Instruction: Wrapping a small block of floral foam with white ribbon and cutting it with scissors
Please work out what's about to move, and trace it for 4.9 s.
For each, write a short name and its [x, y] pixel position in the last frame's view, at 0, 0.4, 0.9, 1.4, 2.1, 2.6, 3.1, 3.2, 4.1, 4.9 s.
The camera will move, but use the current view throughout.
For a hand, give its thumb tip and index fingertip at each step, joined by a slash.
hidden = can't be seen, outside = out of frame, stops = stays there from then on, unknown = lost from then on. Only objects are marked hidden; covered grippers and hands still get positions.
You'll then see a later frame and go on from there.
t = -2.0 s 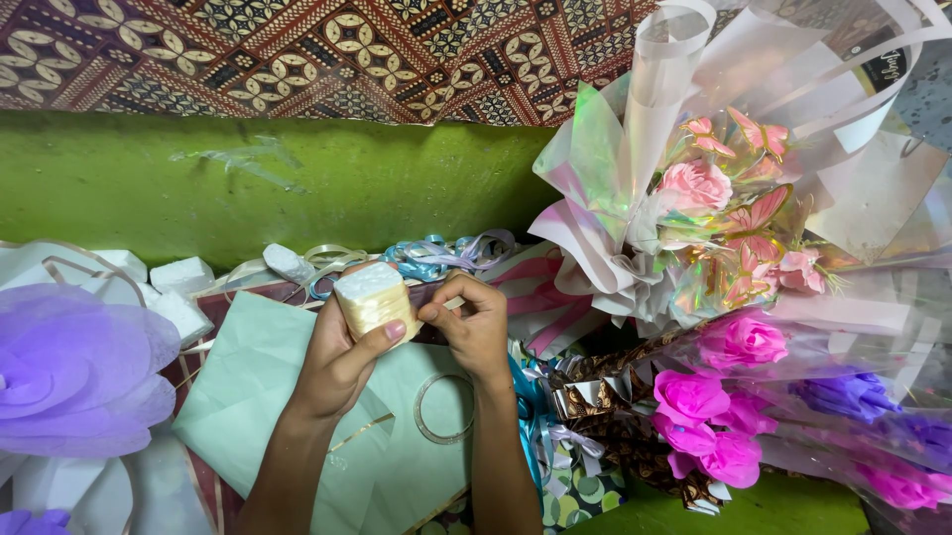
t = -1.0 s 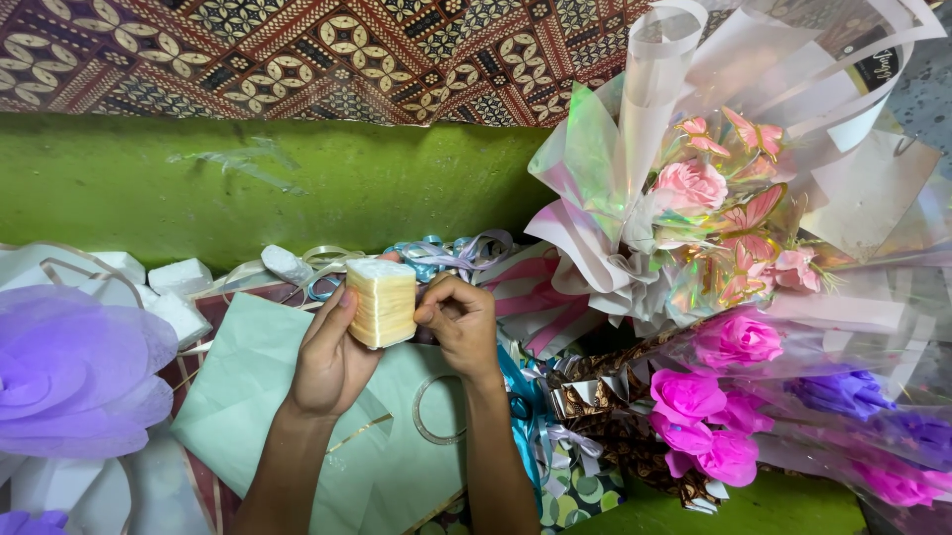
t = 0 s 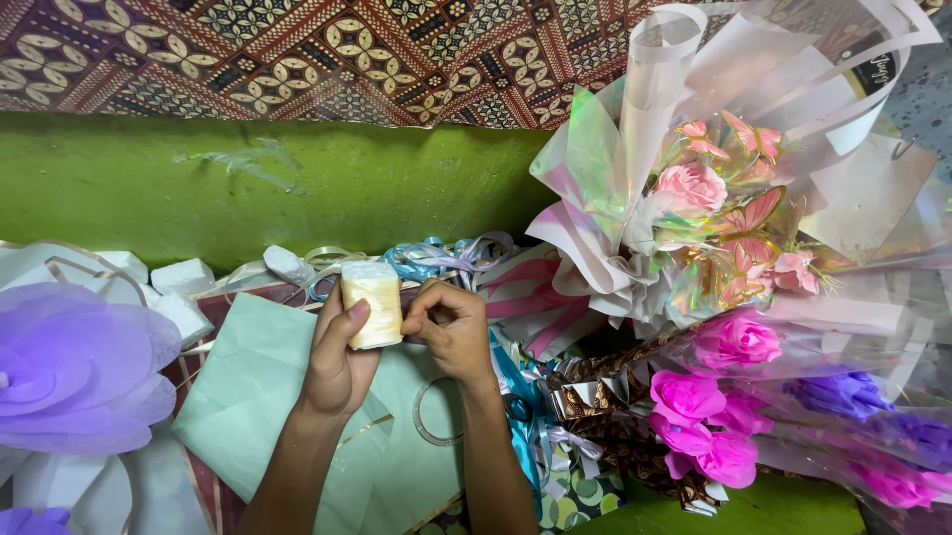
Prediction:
foam block wrapped in cream ribbon: [372, 305] [377, 307] [374, 295] [378, 283] [353, 278] [351, 280] [344, 278] [334, 281] [303, 272] [307, 274]
roll of clear tape: [442, 410] [442, 410] [442, 410] [442, 410] [442, 410] [438, 410] [393, 353] [385, 356] [360, 359] [364, 354]
left hand: [363, 305]/[374, 262] [361, 303]/[379, 266] [339, 285]/[368, 259] [386, 306]/[377, 262] [338, 285]/[361, 256] [330, 286]/[357, 258] [315, 288]/[356, 260] [301, 292]/[354, 273] [272, 282]/[355, 267] [281, 286]/[336, 287]
right hand: [397, 320]/[409, 322] [406, 318]/[410, 321] [396, 313]/[419, 279] [396, 304]/[420, 272] [473, 306]/[481, 303] [439, 385]/[440, 375] [410, 366]/[435, 348] [404, 371]/[427, 345] [412, 368]/[388, 366] [419, 364]/[392, 361]

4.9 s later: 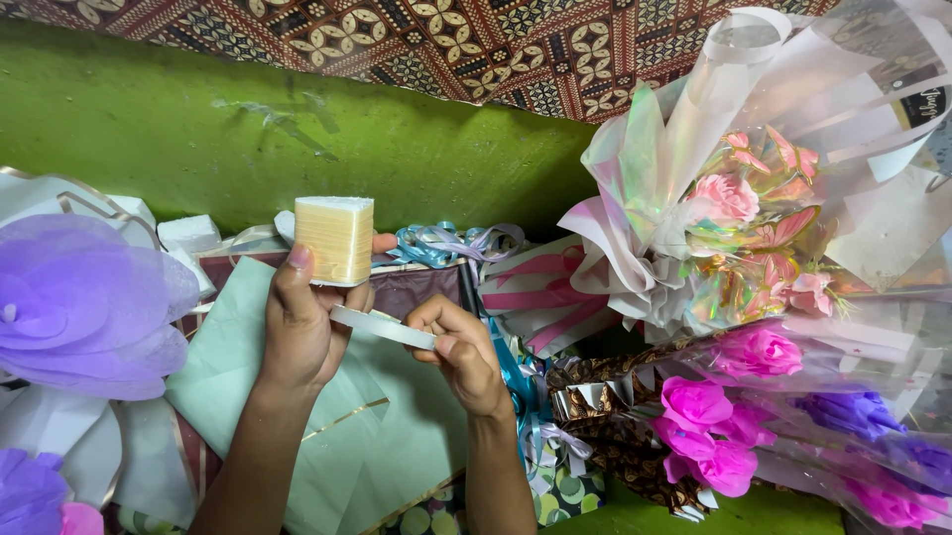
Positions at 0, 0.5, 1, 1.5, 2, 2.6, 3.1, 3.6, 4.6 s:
foam block wrapped in cream ribbon: [333, 241] [328, 239] [325, 237] [357, 241] [358, 240] [384, 252] [410, 273] [408, 276] [412, 286]
roll of clear tape: [384, 328] [383, 319] [373, 311] [384, 317] [382, 320] [428, 356] [405, 350] [405, 352] [407, 331]
left hand: [306, 249]/[360, 258] [301, 244]/[354, 249] [295, 239]/[353, 241] [326, 237]/[377, 251] [321, 232]/[378, 243] [379, 264]/[380, 234] [408, 289]/[414, 256] [404, 292]/[409, 264] [420, 318]/[418, 273]
right hand: [436, 344]/[407, 339] [433, 329]/[410, 326] [439, 342]/[428, 308] [431, 329]/[430, 327] [468, 374]/[465, 374] [432, 324]/[427, 328] [423, 310]/[420, 311] [408, 321]/[427, 290] [416, 316]/[467, 296]

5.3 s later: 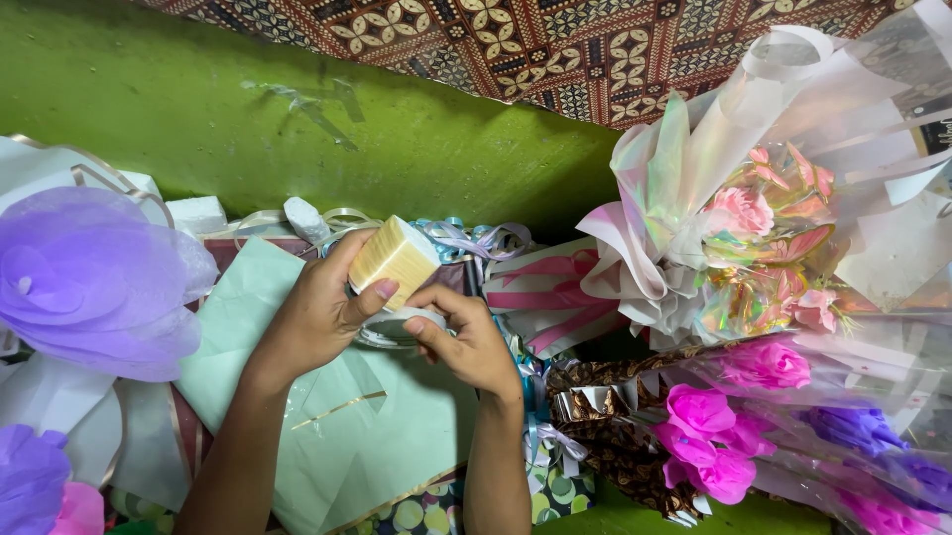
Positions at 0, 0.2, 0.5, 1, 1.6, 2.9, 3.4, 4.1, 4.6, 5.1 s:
foam block wrapped in cream ribbon: [393, 262] [381, 249] [387, 251] [399, 253] [376, 239] [398, 256] [387, 249] [401, 260] [377, 242] [395, 252]
roll of clear tape: [399, 327] [422, 311] [430, 310] [434, 309] [407, 288] hidden hidden hidden hidden [400, 327]
black-handled scissors: hidden hidden hidden hidden hidden hidden [504, 384] [446, 379] [436, 370] [466, 378]
left hand: [396, 280]/[398, 241] [386, 269]/[375, 232] [392, 265]/[384, 235] [395, 267]/[392, 229] [393, 268]/[365, 234] [408, 292]/[386, 241] [398, 284]/[374, 230] [412, 299]/[387, 245] [402, 274]/[356, 230] [399, 276]/[392, 234]
right hand: [407, 324]/[399, 315] [416, 312]/[414, 305] [414, 297]/[415, 297] [416, 295]/[422, 298] [404, 280]/[401, 286] [494, 420]/[507, 397] [505, 410]/[515, 395] [447, 392]/[474, 374] [436, 390]/[460, 391] [465, 375]/[461, 374]

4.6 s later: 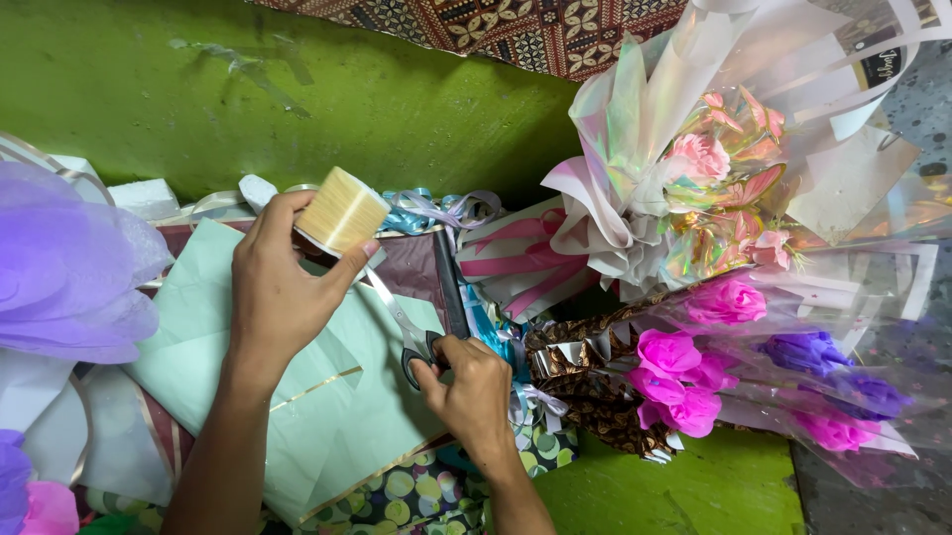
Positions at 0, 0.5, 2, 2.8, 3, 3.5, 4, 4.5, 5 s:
foam block wrapped in cream ribbon: [341, 214] [360, 222] [306, 219] stops
black-handled scissors: [408, 330] [441, 334] [381, 305] [392, 327] stops
white foam block: hidden hidden hidden [166, 216] [228, 199] [368, 280] [313, 332] [391, 307] [347, 300]
light blue ribbon: [409, 211] [409, 211] [409, 211] [380, 202] [362, 201] [384, 220] [382, 244] [407, 188] [449, 245]
left hand: [369, 245]/[316, 201] [365, 244]/[354, 203] [195, 220]/[178, 184] [197, 214]/[128, 173] [237, 205]/[187, 165] [387, 293]/[396, 225] [307, 355]/[362, 306] [425, 314]/[419, 287] [353, 278]/[369, 252]
right hand: [416, 360]/[439, 360] [443, 343]/[440, 343] [394, 335]/[403, 316] [353, 233]/[356, 217] [370, 215]/[369, 218] [422, 250]/[424, 256] [474, 220]/[467, 222] [442, 246]/[384, 252] [524, 223]/[506, 258]

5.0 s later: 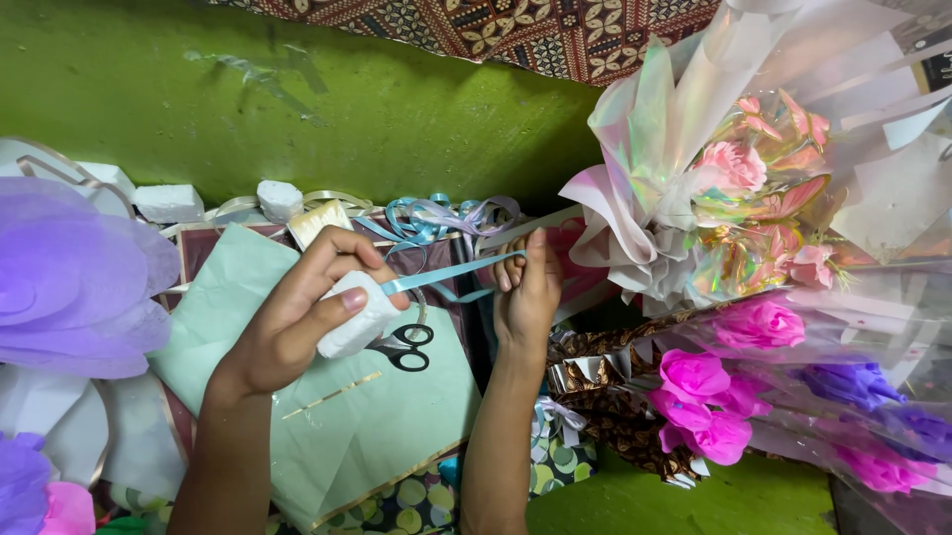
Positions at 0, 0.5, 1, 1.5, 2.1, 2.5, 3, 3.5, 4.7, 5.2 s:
white foam block: [354, 314] [359, 360] [376, 354] [361, 266] [435, 304] [430, 286] [420, 280] [415, 280] [415, 281] [413, 270]
white foam block: [170, 204] [170, 204] [170, 204] [170, 204] [170, 204] [170, 204] [188, 205] [286, 194] [296, 217] [296, 217]
white foam block: [104, 178] [104, 178] [104, 178] [104, 178] [104, 178] [104, 178] [104, 178] [104, 178] [131, 203] [271, 231]
light blue ribbon: [446, 272] [398, 293] [426, 323] [454, 273] [463, 251] [461, 266] [432, 242] [422, 234] [415, 234] [412, 227]
left hand: [359, 292]/[378, 264] [343, 399]/[377, 305] [376, 377]/[404, 295] [329, 243]/[358, 228] [455, 318]/[448, 272] [445, 287]/[427, 249] [200, 217]/[177, 205] [225, 212]/[229, 199] [160, 212]/[82, 196] [272, 251]/[234, 194]
right hand: [541, 233]/[522, 268] [517, 262]/[465, 241] [440, 324]/[448, 333] [497, 294]/[513, 308] [499, 286]/[488, 269] [429, 303]/[443, 247] [416, 290]/[433, 253] [410, 289]/[429, 253] [410, 292]/[430, 257] [407, 285]/[430, 246]

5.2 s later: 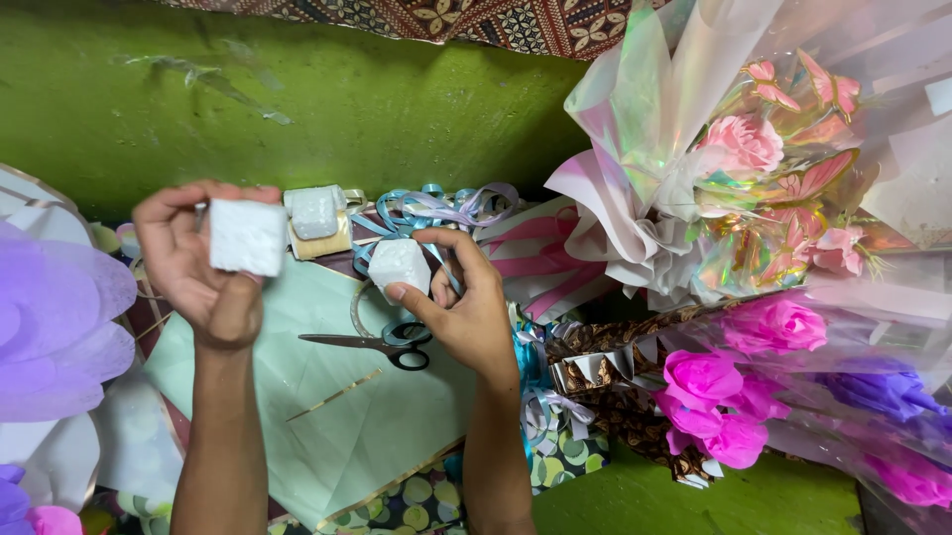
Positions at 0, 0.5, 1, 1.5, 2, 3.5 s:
white foam block: [245, 236] [275, 291] [329, 354] [353, 303] [355, 266] [418, 333]
light blue ribbon: [396, 223] [390, 220] [392, 219] [388, 217] [397, 215] [451, 294]
left hand: [245, 259]/[197, 201] [270, 335]/[277, 247] [305, 358]/[381, 327] [322, 341]/[395, 258] [378, 289]/[346, 235] [451, 352]/[408, 322]
right hand: [392, 285]/[416, 242] [400, 283]/[425, 233] [408, 278]/[430, 233] [402, 285]/[403, 235] [399, 279]/[408, 242] [484, 237]/[485, 241]

